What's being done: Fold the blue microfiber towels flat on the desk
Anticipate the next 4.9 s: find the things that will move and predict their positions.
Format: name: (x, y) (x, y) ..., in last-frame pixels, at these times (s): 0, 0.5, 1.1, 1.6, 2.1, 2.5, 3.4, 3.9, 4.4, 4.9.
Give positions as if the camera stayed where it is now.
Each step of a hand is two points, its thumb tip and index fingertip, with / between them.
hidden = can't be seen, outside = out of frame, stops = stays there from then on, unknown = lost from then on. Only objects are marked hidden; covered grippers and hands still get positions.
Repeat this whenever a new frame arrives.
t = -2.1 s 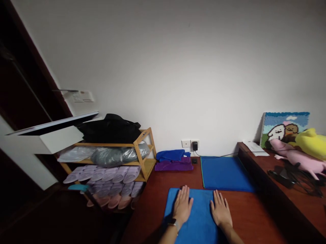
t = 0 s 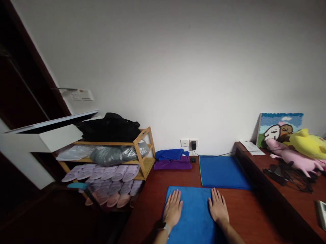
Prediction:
light blue microfiber towel: (191, 215) (190, 216) (190, 215) (189, 217) (189, 215) (191, 219) stops
left hand: (182, 202)/(181, 191) (174, 200)/(172, 190) (174, 196)/(171, 186) (181, 198)/(181, 190) (182, 214)/(180, 200) (176, 217)/(173, 203) (188, 221)/(185, 206) (167, 223)/(165, 208) (188, 229)/(187, 212) (172, 226)/(169, 212)

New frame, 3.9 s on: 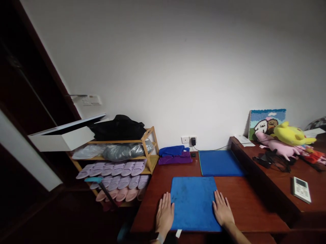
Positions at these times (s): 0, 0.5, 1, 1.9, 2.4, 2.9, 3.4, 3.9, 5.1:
left hand: (173, 203)/(171, 193) (191, 206)/(189, 195) (178, 206)/(174, 196) (179, 207)/(176, 196) (182, 206)/(181, 196) (199, 208)/(197, 197) (174, 208)/(170, 198) (197, 206)/(194, 194) (178, 199)/(173, 189)
right hand: (213, 201)/(215, 192) (212, 201)/(214, 191) (212, 201)/(215, 191) (212, 200)/(214, 191) (213, 209)/(215, 198) (214, 209)/(215, 198) (214, 210)/(216, 198) (214, 209)/(216, 198) (211, 195)/(214, 187)

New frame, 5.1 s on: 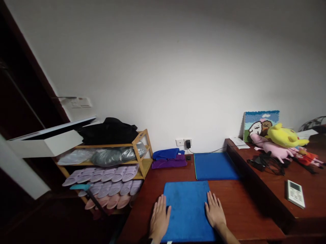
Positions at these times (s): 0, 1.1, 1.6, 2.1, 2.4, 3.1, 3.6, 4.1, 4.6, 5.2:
light blue microfiber towel: (187, 208) (186, 208) (186, 209) (184, 206) (187, 208) (184, 204) (183, 200) (184, 204) (183, 201) (186, 198)
left hand: (170, 207)/(165, 196) (176, 204)/(172, 193) (176, 201)/(172, 190) (195, 197)/(194, 187) (175, 198)/(172, 187) (178, 194)/(175, 184) (185, 191)/(183, 182) (172, 192)/(167, 184) (198, 187)/(196, 181) (173, 187)/(171, 180)
right hand: (205, 202)/(208, 192) (202, 194)/(205, 186) (202, 194)/(206, 186) (202, 195)/(205, 186) (202, 195)/(206, 186) (200, 190)/(204, 182) stops

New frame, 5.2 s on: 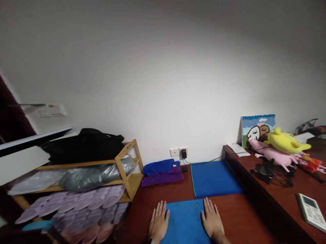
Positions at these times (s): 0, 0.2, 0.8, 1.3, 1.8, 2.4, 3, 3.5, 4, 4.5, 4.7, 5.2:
light blue microfiber towel: (186, 226) (184, 228) (184, 231) (184, 235) (184, 238) (183, 236) (185, 243) (184, 243) (185, 241) (184, 240) outside outside
left hand: (169, 211)/(166, 201) (166, 212)/(162, 203) (183, 209)/(180, 197) (182, 214)/(178, 202) (168, 214)/(164, 202) (206, 231)/(204, 215) (173, 242)/(167, 225) (193, 239)/(189, 221) (175, 238)/(170, 223) (167, 242)/(162, 227) outside/(187, 230) outside/(178, 239)
right hand: (202, 210)/(205, 199) (201, 211)/(205, 200) (202, 211)/(205, 200) (203, 212)/(206, 201) (205, 211)/(208, 201) (207, 228)/(206, 214) (210, 227)/(211, 213) (210, 241)/(211, 223) (210, 240)/(211, 223) outside/(214, 233) stops

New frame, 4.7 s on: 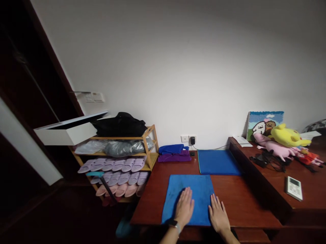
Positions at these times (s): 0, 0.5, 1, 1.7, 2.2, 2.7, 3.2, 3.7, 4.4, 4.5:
left hand: (193, 199)/(193, 189) (188, 205)/(185, 194) (172, 207)/(169, 197) (179, 209)/(181, 199) (201, 183)/(202, 177) (180, 180)/(176, 173) (179, 179)/(175, 173) (208, 183)/(207, 175) (179, 181)/(175, 175) (180, 181)/(175, 175)
right hand: (209, 205)/(211, 196) (209, 205)/(211, 196) (209, 205)/(211, 195) (204, 181)/(207, 174) (205, 182)/(206, 176) (205, 183)/(207, 176) (205, 182)/(207, 175) (206, 185)/(205, 177) (205, 182)/(207, 176) (206, 183)/(208, 177)

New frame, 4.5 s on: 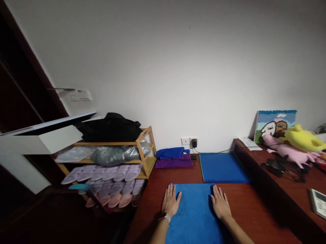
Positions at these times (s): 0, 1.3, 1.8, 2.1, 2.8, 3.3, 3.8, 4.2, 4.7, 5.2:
left hand: (181, 192)/(175, 184) (181, 207)/(174, 196) (195, 209)/(190, 195) (217, 216)/(216, 202) (180, 215)/(174, 202) (217, 226)/(214, 208) (178, 225)/(173, 209) (178, 226)/(173, 210) (226, 238)/(224, 218) (174, 227)/(169, 213)
right hand: (211, 195)/(213, 186) (214, 204)/(216, 193) (213, 212)/(216, 200) (214, 217)/(213, 203) (216, 219)/(218, 205) (216, 223)/(216, 209) (215, 221)/(218, 207) (218, 234)/(220, 217) (220, 239)/(217, 221) (217, 236)/(219, 219)

